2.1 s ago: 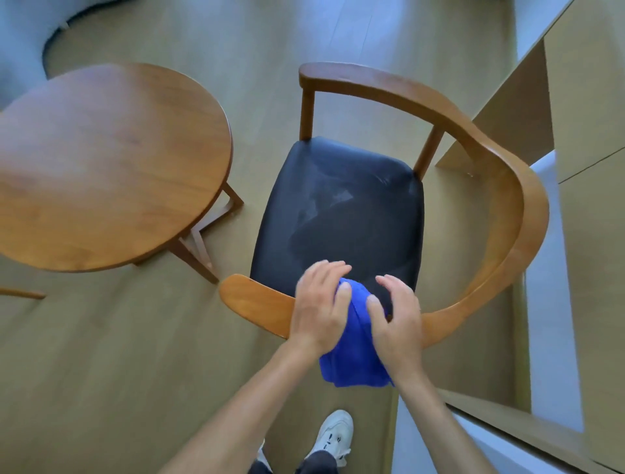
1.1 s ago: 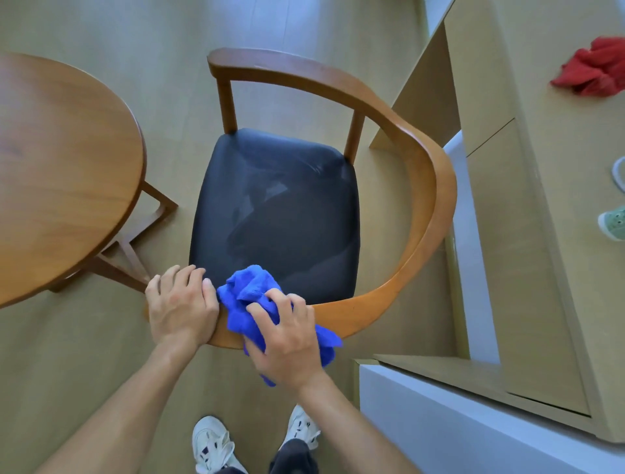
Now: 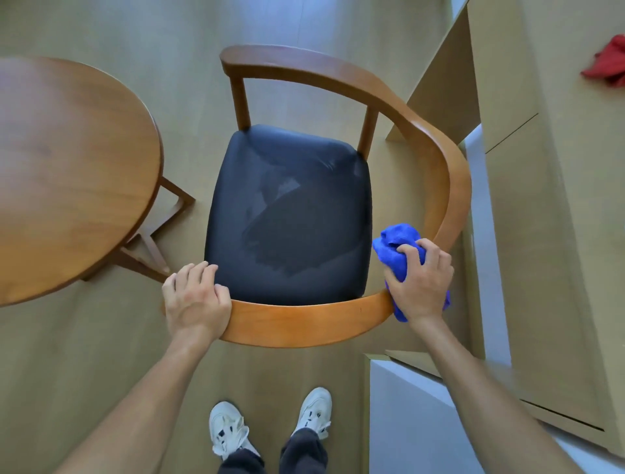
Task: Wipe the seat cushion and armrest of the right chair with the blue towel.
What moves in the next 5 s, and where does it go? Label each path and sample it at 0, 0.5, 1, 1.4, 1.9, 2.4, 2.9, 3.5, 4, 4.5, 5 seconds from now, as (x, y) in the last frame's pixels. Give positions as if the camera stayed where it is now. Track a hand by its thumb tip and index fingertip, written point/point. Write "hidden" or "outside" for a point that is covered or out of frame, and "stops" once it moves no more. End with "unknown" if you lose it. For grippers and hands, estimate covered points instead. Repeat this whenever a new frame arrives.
blue towel: (406, 264) (339, 306) (424, 241) (433, 137) (454, 181) outside hidden hidden hidden hidden hidden
left hand: (214, 287)/(211, 273) (214, 290)/(212, 291) (369, 274)/(359, 282) (424, 173)/(418, 163) (409, 169)/(403, 177) outside unknown
right hand: (388, 263)/(401, 254) (318, 319)/(330, 304) (427, 261)/(424, 228) (424, 134)/(442, 106) (445, 182)/(465, 159) outside unknown

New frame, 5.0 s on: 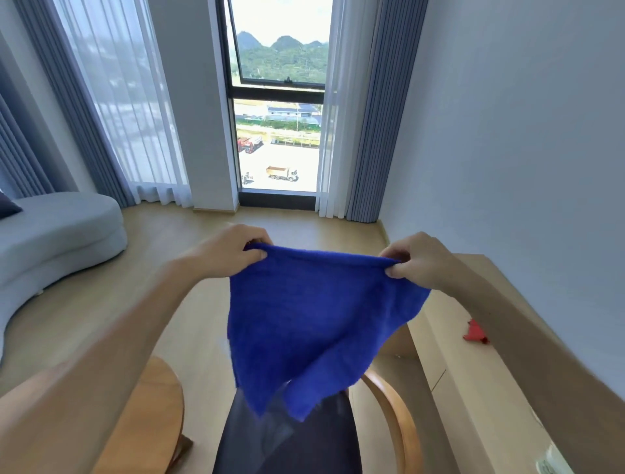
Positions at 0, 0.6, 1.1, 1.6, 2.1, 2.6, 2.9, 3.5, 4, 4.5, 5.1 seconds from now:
blue towel: (314, 318) (301, 306) (300, 301) (301, 307) (315, 327) (315, 323) (333, 321) (316, 304) (313, 311) (317, 301) (310, 301)
left hand: (262, 250)/(273, 255) (217, 236)/(230, 243) (215, 232)/(225, 244) (290, 242)/(278, 252) (298, 254)/(284, 263) (306, 258)/(294, 269) (300, 276)/(292, 265) (267, 233)/(271, 229) (262, 242)/(278, 242) (278, 247)/(284, 250) (303, 235)/(304, 225)
right hand: (391, 270)/(377, 266) (385, 260)/(372, 257) (387, 253)/(374, 259) (322, 258)/(307, 261) (328, 269)/(313, 272) (334, 262)/(319, 269) (340, 256)/(326, 263) (360, 255)/(354, 260) (350, 248)/(334, 240) (358, 240)/(351, 242) (359, 246)/(339, 227)

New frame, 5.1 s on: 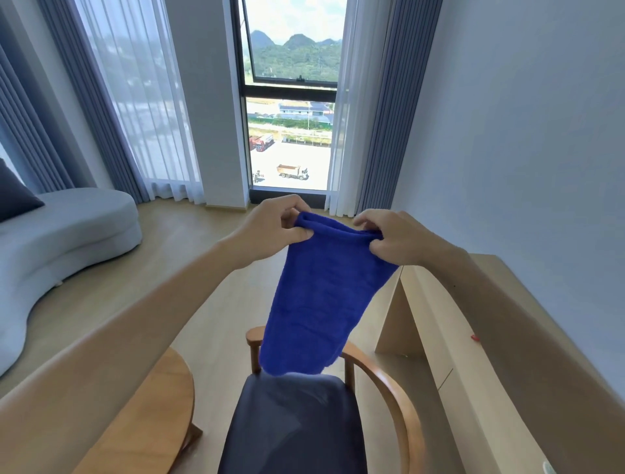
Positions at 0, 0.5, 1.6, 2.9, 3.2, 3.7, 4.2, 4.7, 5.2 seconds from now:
blue towel: (317, 293) (331, 316) (312, 305) (306, 303) (319, 304) (334, 292) (327, 281) (323, 290) (331, 281)
left hand: (312, 229)/(313, 220) (314, 296)/(324, 285) (290, 249)/(299, 257) (299, 246)/(307, 257) (295, 246)/(300, 262) (314, 251)/(287, 257) (289, 249)/(273, 246) (293, 247)/(288, 259) (313, 243)/(304, 227)
right hand: (367, 242)/(348, 222) (325, 237)/(323, 233) (366, 299)/(357, 301) (343, 303)/(329, 303) (360, 291)/(359, 300) (388, 272)/(384, 275) (380, 255)/(363, 243) (345, 253)/(339, 259) (332, 263)/(332, 236)

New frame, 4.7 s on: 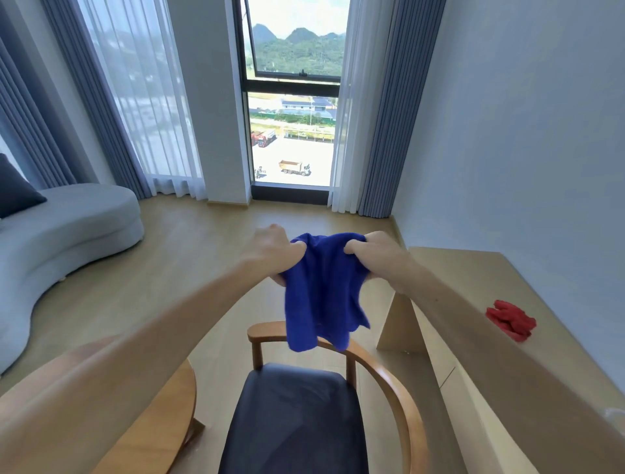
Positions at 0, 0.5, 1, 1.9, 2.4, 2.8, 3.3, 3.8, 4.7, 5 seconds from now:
blue towel: (325, 288) (333, 279) (354, 306) (310, 391) (300, 428) (301, 432) (300, 430) (300, 428) (317, 388) (275, 452)
left hand: (295, 244)/(289, 256) (315, 240)/(305, 224) (348, 289)/(345, 255) (238, 394)/(236, 382) (244, 440)/(243, 431) (244, 426)/(242, 418) (245, 422)/(241, 407) (247, 421)/(242, 404) (243, 420)/(243, 405) (243, 420)/(241, 405)
right hand: (347, 251)/(341, 256) (334, 260)/(334, 234) (362, 297)/(358, 269) (319, 391)/(306, 371) (294, 470)/(290, 446) (300, 463)/(292, 431) (294, 444)/(287, 422) (301, 434)/(291, 417) (310, 390)/(315, 373) (283, 451)/(266, 442)

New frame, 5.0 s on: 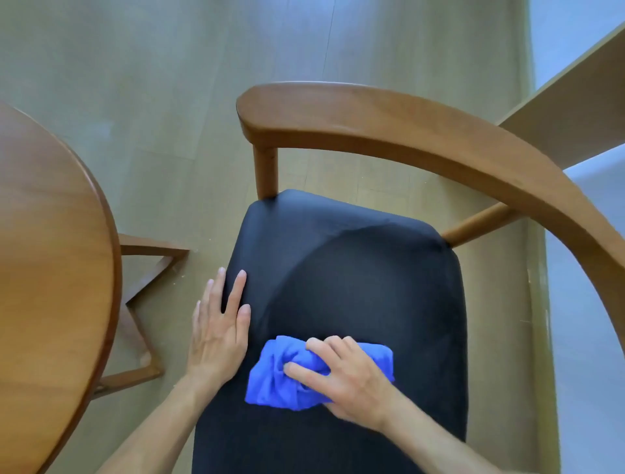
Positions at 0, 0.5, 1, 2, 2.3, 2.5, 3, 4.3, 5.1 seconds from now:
blue towel: (314, 373) (303, 408) (298, 300) (257, 309) (263, 423) (367, 466) outside (484, 413) (347, 222)
left hand: (243, 307)/(237, 273) (237, 305)/(235, 272) (220, 309)/(218, 275) (168, 292)/(164, 270) (196, 296)/(188, 271) (282, 325)/(276, 289) (281, 336)/(274, 291) (272, 352)/(274, 303) (296, 359)/(284, 298)
right hand: (330, 372)/(295, 355) (314, 410)/(285, 386) (300, 317)/(283, 287) (271, 302)/(241, 290) (272, 422)/(245, 414) (373, 455)/(353, 466) outside (490, 417)/(463, 394) (348, 216)/(347, 185)

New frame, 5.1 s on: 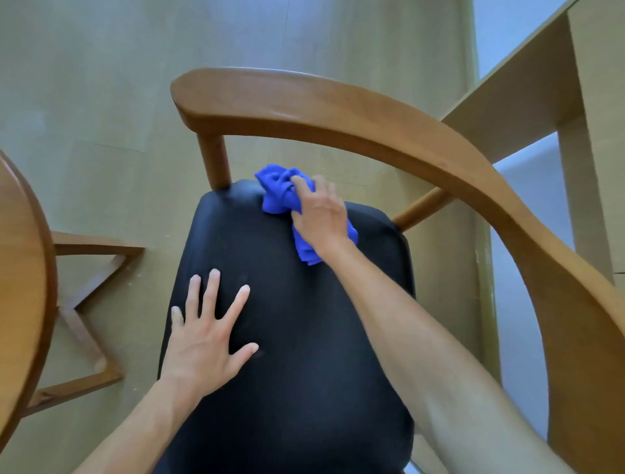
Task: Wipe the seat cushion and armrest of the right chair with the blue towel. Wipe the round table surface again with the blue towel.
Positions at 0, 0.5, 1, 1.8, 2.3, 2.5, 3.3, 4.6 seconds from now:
blue towel: (303, 211) (281, 421) (437, 374) (260, 91) (524, 199) (362, 114) outside hidden
left hand: (257, 348)/(242, 289) (251, 349)/(239, 287) (259, 321)/(253, 282) (179, 139)/(164, 73) (272, 148)/(252, 70) (256, 154)/(248, 70) (100, 418)/(79, 181) unknown
right hand: (303, 205)/(301, 174) (287, 426)/(277, 418) (435, 360)/(425, 333) (247, 111)/(257, 58) (507, 205)/(543, 187) (355, 130)/(382, 85) outside unknown

